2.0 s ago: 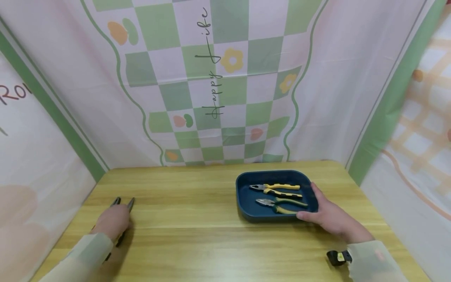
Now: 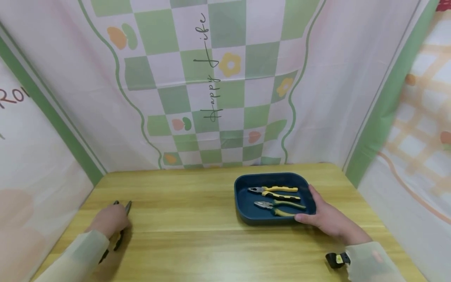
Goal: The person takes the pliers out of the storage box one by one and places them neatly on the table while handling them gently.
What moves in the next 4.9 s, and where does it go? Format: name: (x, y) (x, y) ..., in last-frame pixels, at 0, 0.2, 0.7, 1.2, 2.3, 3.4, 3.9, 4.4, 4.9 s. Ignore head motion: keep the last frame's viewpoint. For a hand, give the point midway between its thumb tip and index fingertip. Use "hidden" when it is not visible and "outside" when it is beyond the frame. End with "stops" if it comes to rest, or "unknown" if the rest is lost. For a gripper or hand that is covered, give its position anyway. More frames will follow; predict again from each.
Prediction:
left hand: (133, 225) (136, 218) (167, 201) (214, 178) (283, 200) (285, 206) (290, 206) (288, 205) (289, 209)

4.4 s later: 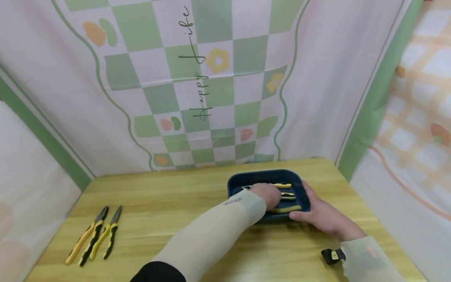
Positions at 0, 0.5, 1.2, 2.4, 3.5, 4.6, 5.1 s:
green-handled pliers: (279, 206) (279, 208) (276, 209) (265, 202) (224, 180) (188, 201) (182, 207)
left hand: (282, 203) (283, 207) (282, 207) (273, 199) (231, 179) (196, 199) (196, 205)

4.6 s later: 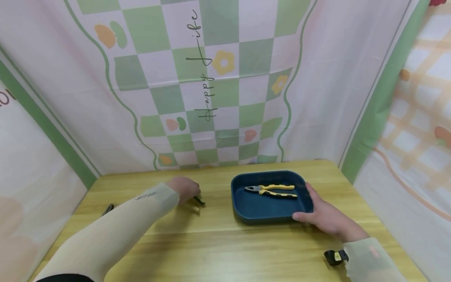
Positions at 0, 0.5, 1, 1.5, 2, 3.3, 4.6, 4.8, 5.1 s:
green-handled pliers: (192, 200) (186, 206) (185, 214) (185, 214) (178, 212) (148, 231) (130, 233) stops
left hand: (200, 198) (200, 205) (199, 211) (198, 207) (190, 201) (163, 226) (143, 240) stops

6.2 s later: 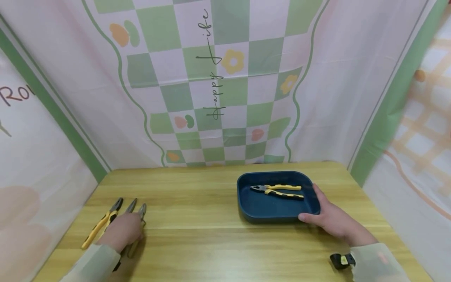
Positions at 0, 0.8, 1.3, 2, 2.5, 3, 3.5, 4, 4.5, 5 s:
yellow and black combination pliers: (276, 190) (276, 190) (276, 190) (276, 190) (289, 190) (287, 190) (282, 194) (282, 200) stops
left hand: (149, 236) (197, 199) (268, 173) (299, 185) (304, 192) (301, 199) (292, 200) (294, 202) (300, 196) (289, 192)

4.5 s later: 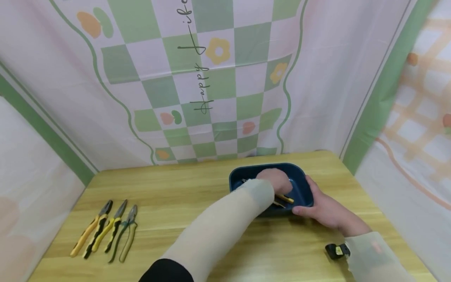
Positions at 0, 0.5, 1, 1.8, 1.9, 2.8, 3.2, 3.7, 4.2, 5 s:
yellow and black combination pliers: (275, 195) (274, 196) (272, 194) (277, 197) (277, 197) (272, 196) (270, 192) (271, 177) (253, 170) (202, 171)
left hand: (294, 190) (283, 186) (290, 191) (285, 195) (284, 195) (286, 198) (285, 195) (280, 183) (265, 175) (216, 175)

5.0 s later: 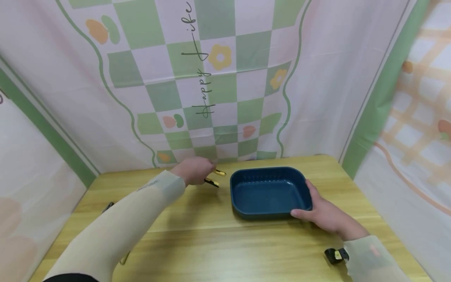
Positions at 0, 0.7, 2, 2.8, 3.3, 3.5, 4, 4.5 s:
yellow and black combination pliers: (204, 173) (201, 218) (185, 221) (157, 230) (151, 234) stops
left hand: (217, 178) (214, 220) (198, 232) (166, 240) (161, 246) (164, 248) (158, 246) (157, 247)

